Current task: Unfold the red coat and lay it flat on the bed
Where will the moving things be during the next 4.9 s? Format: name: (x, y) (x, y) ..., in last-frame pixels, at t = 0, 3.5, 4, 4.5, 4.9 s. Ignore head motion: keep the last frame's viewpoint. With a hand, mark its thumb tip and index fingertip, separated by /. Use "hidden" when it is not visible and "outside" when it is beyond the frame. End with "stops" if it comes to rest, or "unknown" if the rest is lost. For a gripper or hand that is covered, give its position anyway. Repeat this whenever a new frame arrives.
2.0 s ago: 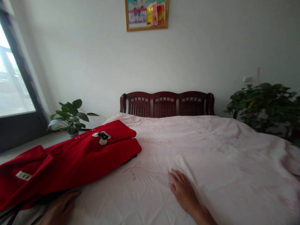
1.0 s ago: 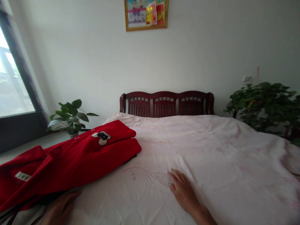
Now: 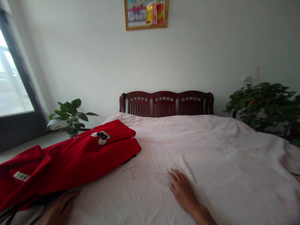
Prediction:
red coat: (77, 161) hidden (136, 150) (160, 181) (164, 189)

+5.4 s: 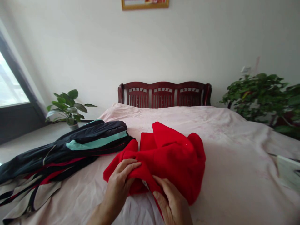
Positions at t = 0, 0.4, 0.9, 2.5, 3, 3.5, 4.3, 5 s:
red coat: (162, 164) (159, 173) (159, 168) (174, 146) (171, 159) (163, 157) (165, 151) (162, 153)
left hand: (137, 172)/(141, 164) (130, 168)/(133, 173) (127, 169)/(132, 150) (117, 63)/(110, 72) unknown
right hand: (155, 190)/(153, 176) (160, 161)/(153, 165) (169, 179)/(167, 163) unknown

